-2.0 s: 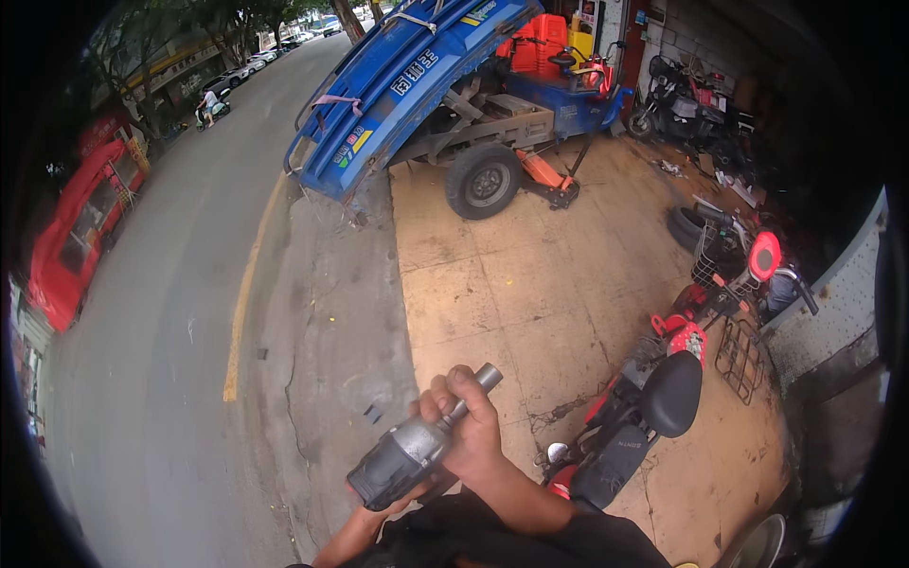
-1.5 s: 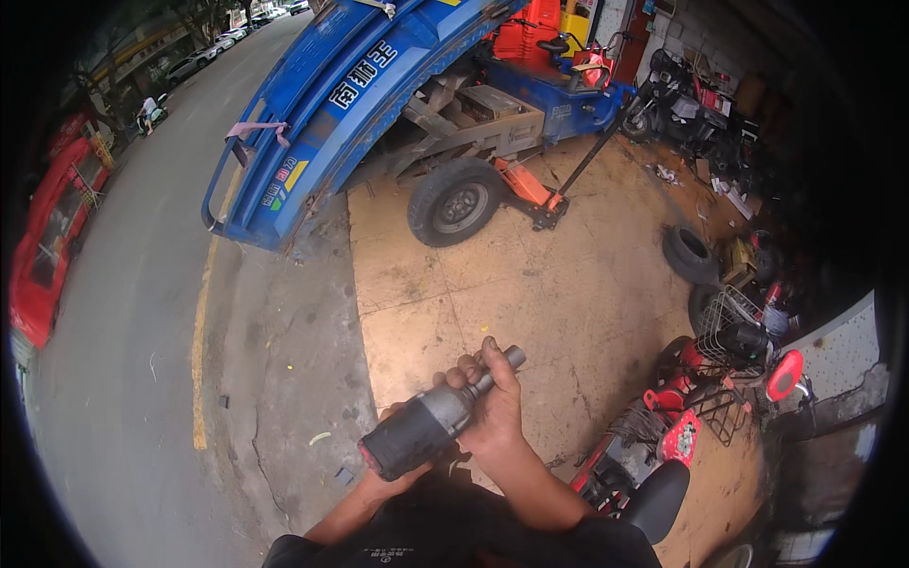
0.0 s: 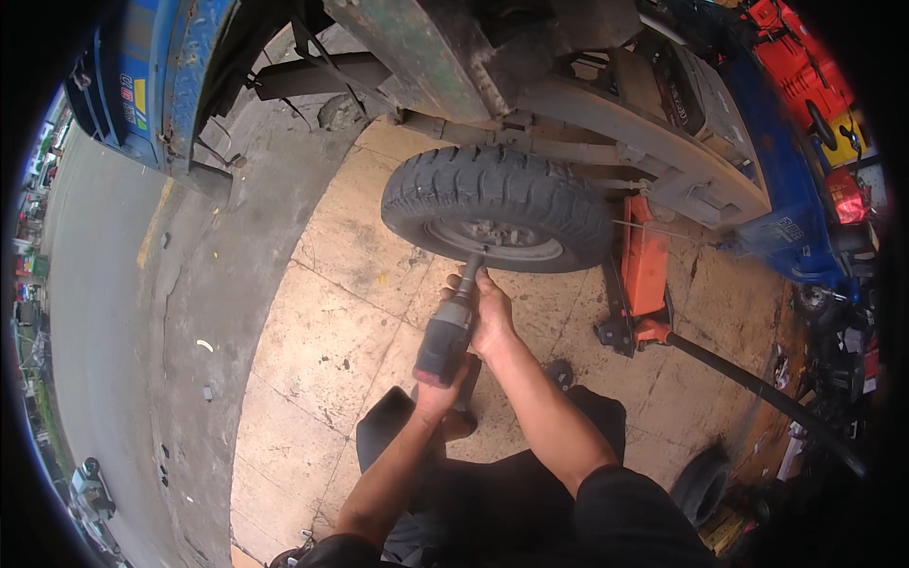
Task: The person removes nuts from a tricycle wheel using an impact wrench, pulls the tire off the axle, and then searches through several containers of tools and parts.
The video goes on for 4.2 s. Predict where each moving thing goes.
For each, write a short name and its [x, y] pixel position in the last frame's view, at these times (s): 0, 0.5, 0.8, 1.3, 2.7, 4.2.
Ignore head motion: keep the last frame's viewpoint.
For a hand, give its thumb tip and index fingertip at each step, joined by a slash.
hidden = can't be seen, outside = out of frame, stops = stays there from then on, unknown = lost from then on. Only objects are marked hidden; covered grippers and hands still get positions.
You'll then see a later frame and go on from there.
cordless impact wrench: [446, 341] [473, 290] [477, 283] [474, 285] [484, 297] [470, 334]
steel deep socket: [473, 266] [484, 235] [486, 227] [487, 227] [496, 246] [494, 314]
left hand: [466, 361]/[459, 350] [483, 295]/[472, 279] [479, 288]/[465, 276] [483, 292]/[482, 281] [493, 307]/[488, 294] [469, 347]/[466, 338]
right hand: [479, 269]/[461, 275] [495, 231]/[476, 230] [496, 223]/[476, 222] [496, 219]/[476, 217] [502, 239]/[487, 238] [501, 300]/[491, 303]

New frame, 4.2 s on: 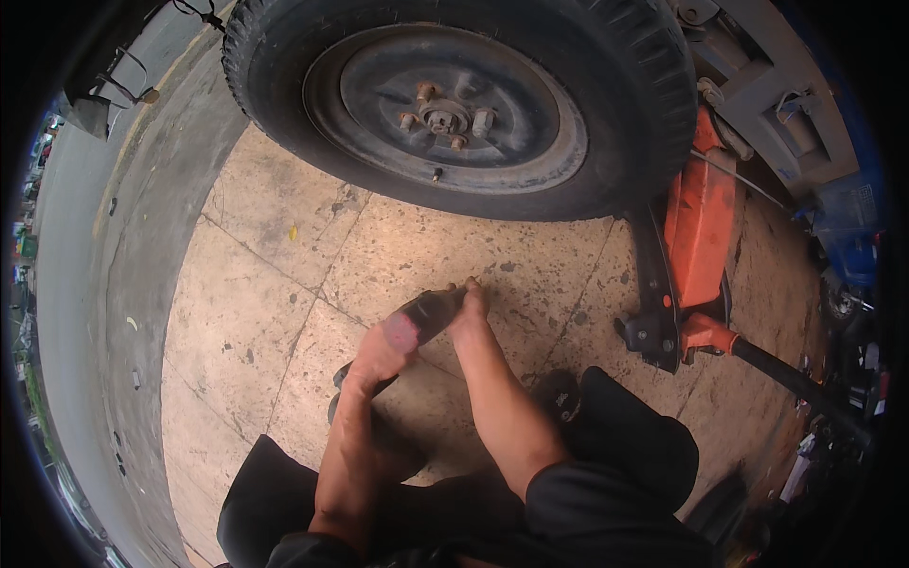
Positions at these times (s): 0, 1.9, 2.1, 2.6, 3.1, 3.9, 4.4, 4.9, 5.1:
cordless impact wrench: [415, 324] [461, 234] [452, 233] [441, 299] [418, 360] [411, 373] stops
steel deep socket: [460, 293] [480, 138] [480, 135] [501, 254] [496, 297] [490, 355] [490, 355] [490, 355] hidden
tricycle wheel with black tire: [452, 97] [452, 97] [452, 97] [452, 97] [452, 97] [457, 77] [434, 125] [332, 151] [240, 235]
left hand: [414, 344]/[413, 330] [464, 260]/[448, 241] [462, 259]/[460, 246] [435, 309]/[437, 281] [434, 359]/[442, 348] [231, 27]/[265, 29] [203, 114]/[229, 105] [110, 206]/[136, 161] [142, 344]/[91, 236]
right hand: [475, 272]/[461, 276] [500, 122]/[475, 125] [499, 120]/[472, 121] [504, 241]/[495, 246] [501, 332]/[496, 333] [673, 181]/[648, 156] [666, 232]/[642, 200] [627, 195]/[597, 161] [350, 197]/[397, 122]

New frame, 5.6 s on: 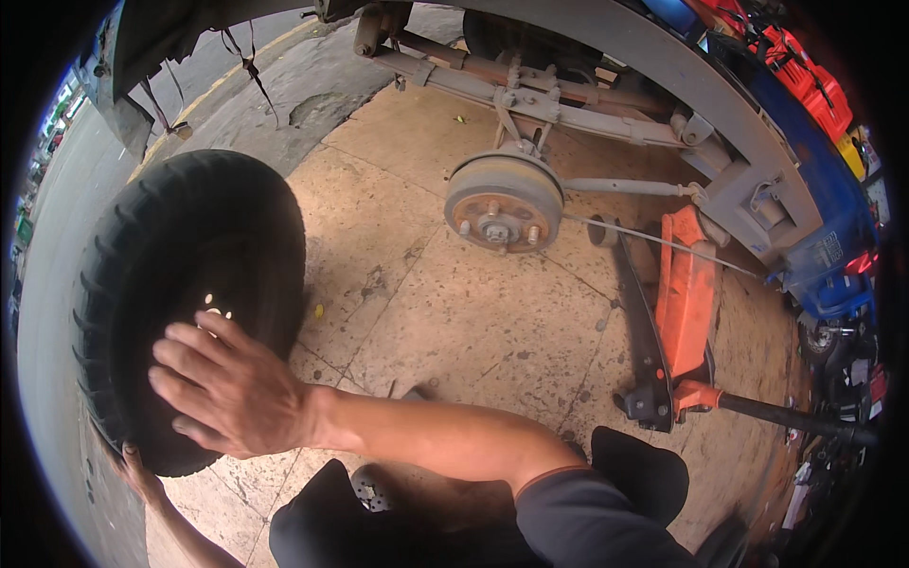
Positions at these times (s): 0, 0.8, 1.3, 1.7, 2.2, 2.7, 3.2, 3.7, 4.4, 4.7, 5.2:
cordless impact wrench: [418, 399] [418, 399] [452, 443] [443, 447] [439, 443] [425, 428] stops
steel deep socket: hidden hidden [505, 433] [505, 434] [514, 425] [489, 378] [480, 381] stops
tricycle wheel with black tire: [192, 305] [198, 465] [188, 435] [181, 410] [190, 390] [197, 379] [206, 383] stops
dirty knotted strap loop: [523, 131] [523, 131] [523, 131] [523, 131] [523, 131] [523, 131] [523, 131] [524, 129] [554, 103] [549, 90] [580, 117]
left hand: [124, 445]/[96, 419] [253, 501]/[231, 511] unknown
right hand: [191, 419]/[173, 367] [413, 452]/[398, 429] [427, 473]/[424, 442] [436, 468]/[433, 439] [447, 466]/[445, 439] [442, 440]/[434, 427] [457, 339]/[463, 329] [516, 153]/[523, 154] [563, 96]/[565, 109] [537, 88]/[561, 88] [581, 68]/[580, 74]

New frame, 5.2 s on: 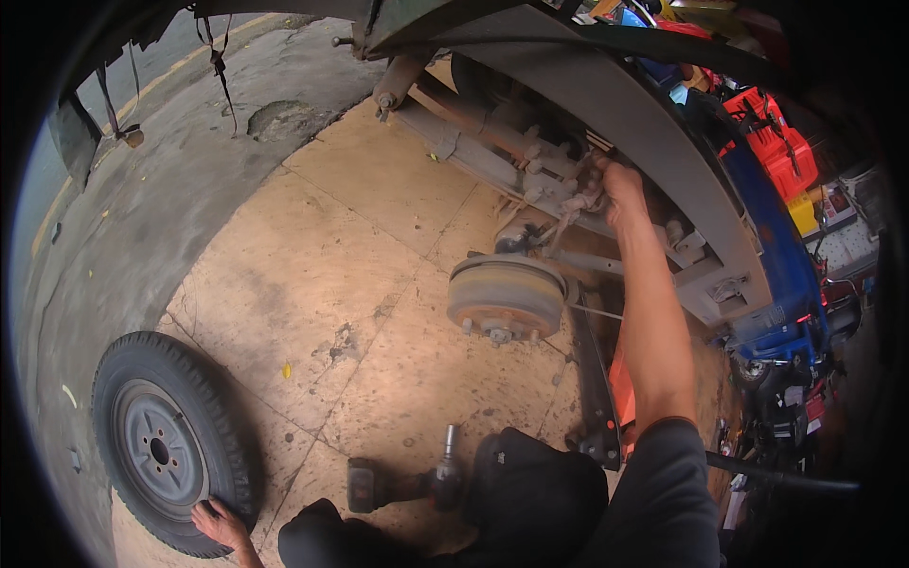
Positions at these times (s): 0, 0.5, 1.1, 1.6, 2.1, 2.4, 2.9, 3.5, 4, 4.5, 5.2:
dirty knotted strap loop: [582, 202] [608, 246] [574, 235] [592, 244] [622, 248] [599, 229] [576, 259] stops
left hand: [208, 498]/[199, 498] [206, 495]/[195, 496] [205, 492]/[200, 500] [196, 484]/[193, 489] [279, 406]/[271, 405] [372, 453]/[366, 453] [377, 453]/[370, 453] [388, 453]/[378, 453] [389, 451]/[378, 448] [389, 452]/[380, 447] [363, 463]/[355, 455]
right hand: [597, 152]/[592, 156] [615, 241]/[607, 246] [565, 252]/[570, 249] [580, 254]/[577, 259] [624, 250]/[627, 244] [596, 223]/[606, 209] [566, 206]/[570, 198] [532, 193]/[538, 180] [534, 198]/[540, 185] [536, 199]/[535, 183] [576, 292]/[587, 276]

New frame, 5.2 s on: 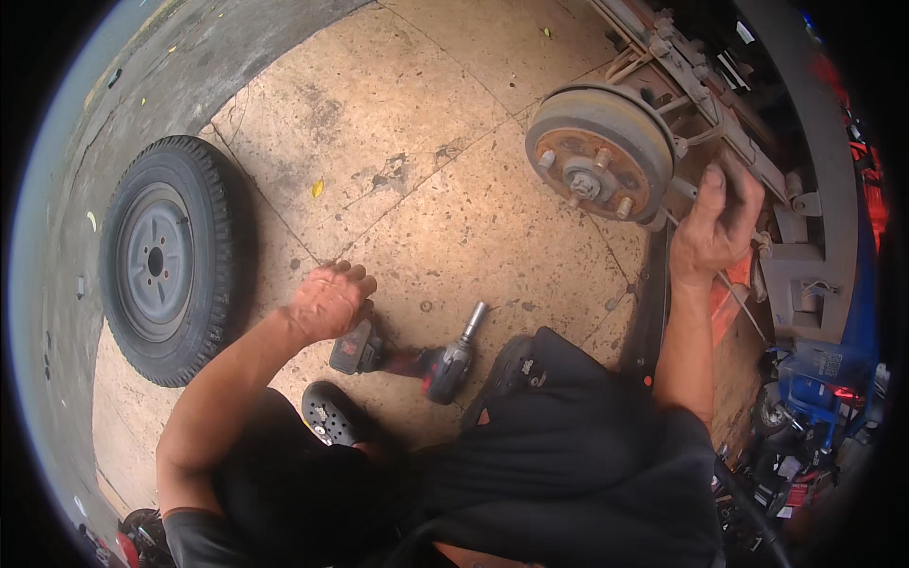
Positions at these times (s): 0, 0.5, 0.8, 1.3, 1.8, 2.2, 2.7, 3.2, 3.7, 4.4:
steel deep socket: [476, 318] [480, 312] [479, 311] [731, 188] [690, 38] [679, 28] [692, 29] [674, 24] [679, 46] [507, 297]
left hand: [368, 309]/[363, 298] [383, 352]/[385, 338] [378, 360]/[385, 349] [383, 350]/[388, 340] [391, 353]/[388, 336] [399, 357]/[392, 336] [407, 360]/[395, 336] [406, 360]/[390, 337] [404, 355]/[392, 338] [395, 358]/[399, 346]
right hand: [690, 171]/[705, 159] [466, 317]/[477, 324] [477, 305]/[471, 310] [729, 205]/[726, 191] [665, 41]/[683, 33] [668, 30]/[678, 28] [681, 22]/[700, 35] [672, 44]/[677, 30] [671, 29]/[679, 35] [509, 300]/[509, 296]

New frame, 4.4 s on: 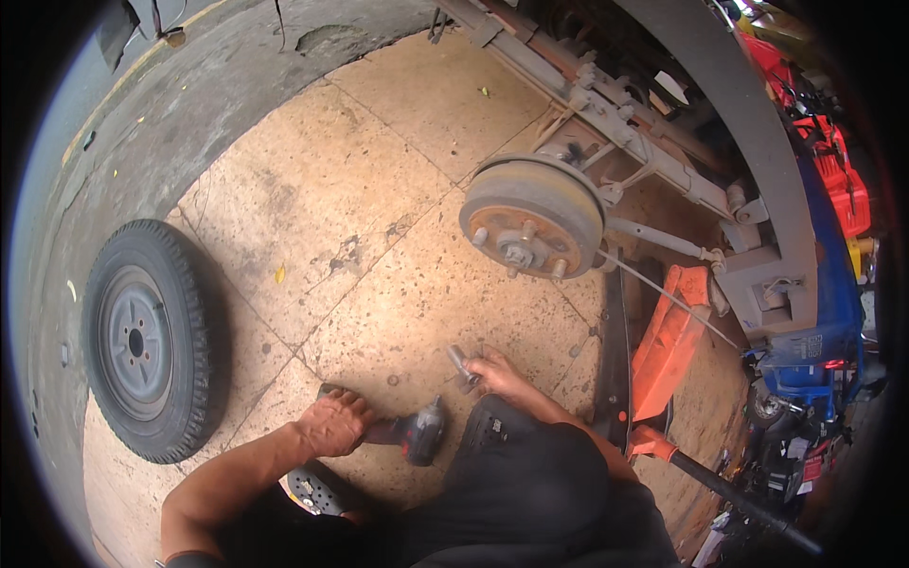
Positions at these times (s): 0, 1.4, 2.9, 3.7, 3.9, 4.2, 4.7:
steel deep socket: [462, 362] [442, 387] hidden hidden hidden hidden hidden
left hand: [363, 432]/[366, 421] [353, 407]/[352, 390] unknown
right hand: [463, 365]/[464, 361] [446, 407]/[444, 407] [82, 451]/[89, 453] unknown

